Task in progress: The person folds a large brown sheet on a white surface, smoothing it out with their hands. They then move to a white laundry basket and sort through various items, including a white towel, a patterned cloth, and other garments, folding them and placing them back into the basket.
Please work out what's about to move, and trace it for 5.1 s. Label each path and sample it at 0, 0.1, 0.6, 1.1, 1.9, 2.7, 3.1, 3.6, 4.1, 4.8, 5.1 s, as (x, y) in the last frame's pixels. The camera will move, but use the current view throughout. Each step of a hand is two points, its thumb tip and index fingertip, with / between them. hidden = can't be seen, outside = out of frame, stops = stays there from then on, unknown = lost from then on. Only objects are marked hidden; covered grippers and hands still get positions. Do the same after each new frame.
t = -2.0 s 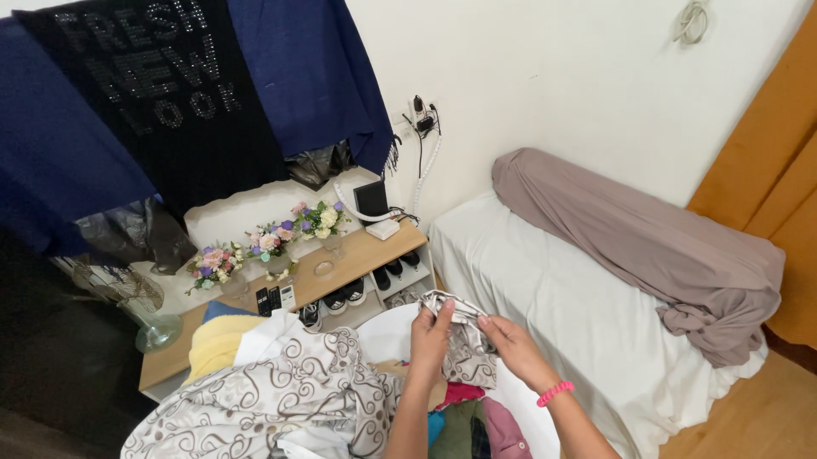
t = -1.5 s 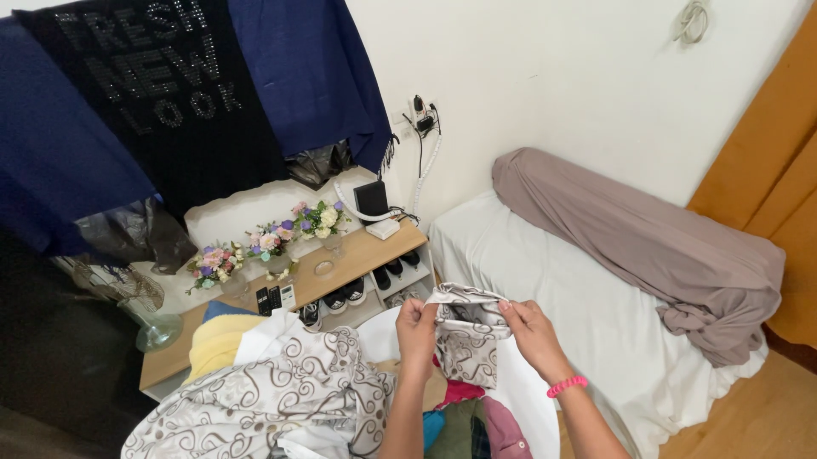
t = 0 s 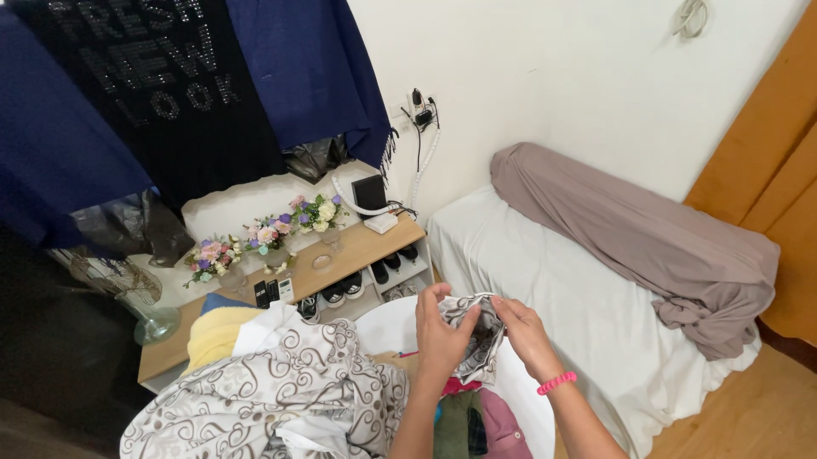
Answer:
white swirl-patterned cloth: (477, 337) (480, 336) (480, 342) (483, 376) (487, 374) (486, 359) (485, 346) (489, 345) (485, 375) (531, 288) (510, 262)
left hand: (476, 308)/(447, 288) (469, 306)/(452, 290) (451, 298)/(451, 297) (468, 303)/(468, 303) (476, 321)/(465, 341) (477, 326)/(474, 321) (454, 315)/(453, 311) (434, 300)/(440, 301) (470, 299)/(471, 298) (429, 294)/(425, 287) (395, 219)/(391, 217)
right hand: (497, 300)/(490, 316) (501, 299)/(491, 310) (498, 305)/(488, 298) (484, 319)/(482, 320) (497, 315)/(494, 318) (495, 314)/(490, 319) (522, 299)/(514, 301) (547, 286)/(540, 287) (481, 325)/(485, 308) (651, 213)/(649, 208) (676, 229)/(669, 218)

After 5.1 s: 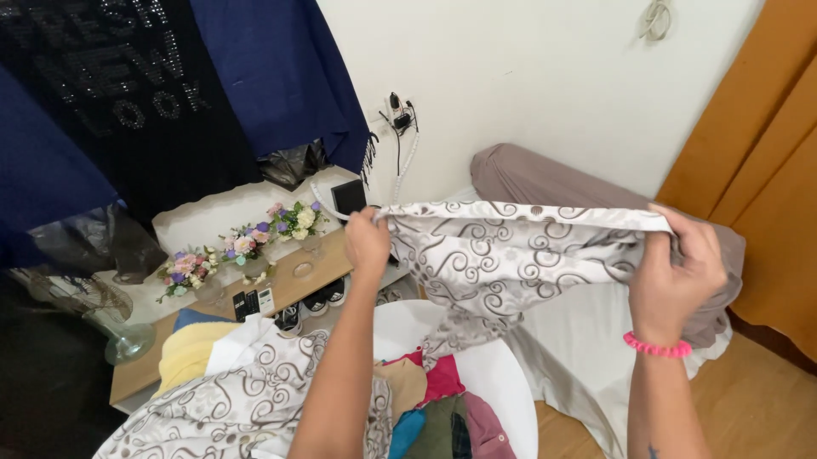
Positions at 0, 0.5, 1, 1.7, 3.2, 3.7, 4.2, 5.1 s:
white swirl-patterned cloth: (498, 261) (422, 305) (420, 266) (429, 317) (468, 330) (475, 336) (488, 332) (475, 357)
left hand: (383, 220)/(378, 219) (412, 204)/(413, 198) (373, 165)/(389, 182) (376, 215)/(387, 211) (429, 252)/(402, 224) (438, 260)/(446, 250) (447, 262)/(450, 272) (475, 283)/(473, 264)
right hand: (658, 225)/(651, 215) (457, 385)/(437, 357) (472, 276)/(487, 228) (462, 290)/(472, 290) (506, 235)/(507, 233) (523, 281)/(517, 266) (520, 276)/(519, 272) (495, 277)/(495, 273)

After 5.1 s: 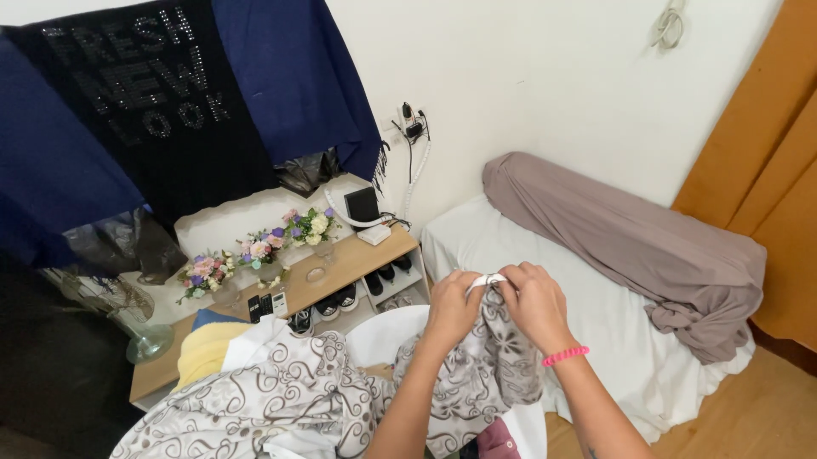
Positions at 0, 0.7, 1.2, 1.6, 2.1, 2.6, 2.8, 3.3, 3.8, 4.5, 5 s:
white swirl-patterned cloth: (483, 363) (505, 351) (488, 354) (498, 358) (427, 317) (304, 351) (289, 377) (300, 406) (316, 413) (287, 430) (287, 430)
left hand: (482, 289)/(480, 271) (504, 309)/(475, 289) (463, 267)/(470, 259) (510, 325)/(498, 291) (371, 259)/(370, 248) (194, 339)/(216, 346) (179, 379)/(193, 393) (272, 392)/(219, 395) (346, 374)/(316, 355) (439, 411)/(426, 384) (434, 411)/(430, 397)
right hand: (503, 284)/(503, 279) (526, 254)/(522, 245) (489, 318)/(495, 290) (498, 296)/(501, 288) (430, 329)/(446, 271) (354, 280)/(347, 263) (310, 301)/(308, 275) (283, 392)/(275, 363) (380, 365)/(376, 330) (459, 405)/(459, 372) (476, 438)/(475, 394)

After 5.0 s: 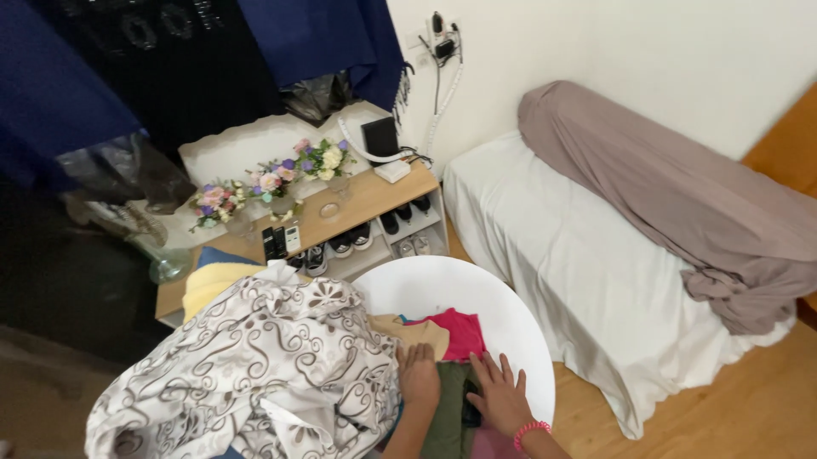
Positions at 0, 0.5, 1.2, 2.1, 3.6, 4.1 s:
white swirl-patterned cloth: (274, 363) (293, 358) (241, 265) (221, 326) (250, 352) (250, 352)
white swirl-patterned cloth: (140, 414) (140, 414) (148, 397) (155, 391) (172, 410) (172, 410)
left hand: (429, 361)/(426, 346) (379, 381)/(340, 312) (221, 317)/(198, 280) (260, 352)/(215, 321) (379, 367)/(361, 328) (441, 408)/(418, 356)
right hand: (469, 395)/(474, 352) (391, 417)/(391, 352) (302, 271)/(274, 232) (297, 350)/(273, 301) (402, 407)/(392, 348) (459, 363)/(434, 344)

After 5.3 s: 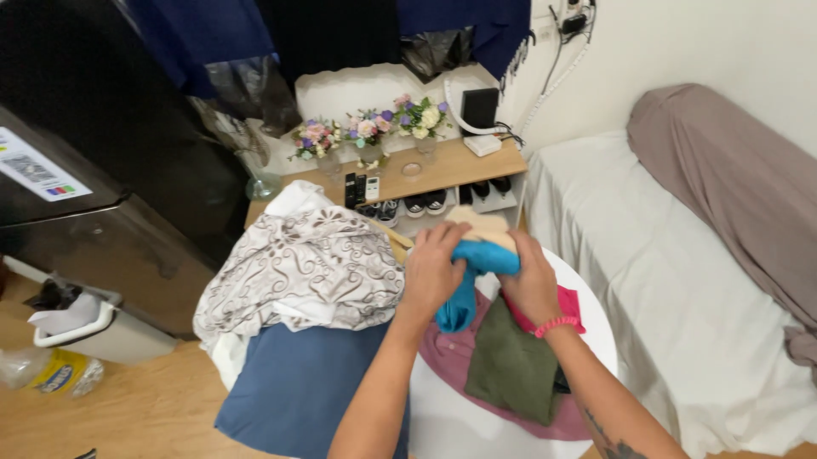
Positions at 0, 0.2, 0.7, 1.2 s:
folded beige and teal garments: (475, 249) (425, 210) (262, 190) (293, 242)
left hand: (458, 262)/(467, 226) (400, 228)/(410, 182) (241, 224)/(248, 178) (289, 258)/(270, 251)
right hand: (500, 271)/(511, 230) (464, 230)/(473, 187) (328, 225)/(325, 188) (352, 309)/(353, 263)

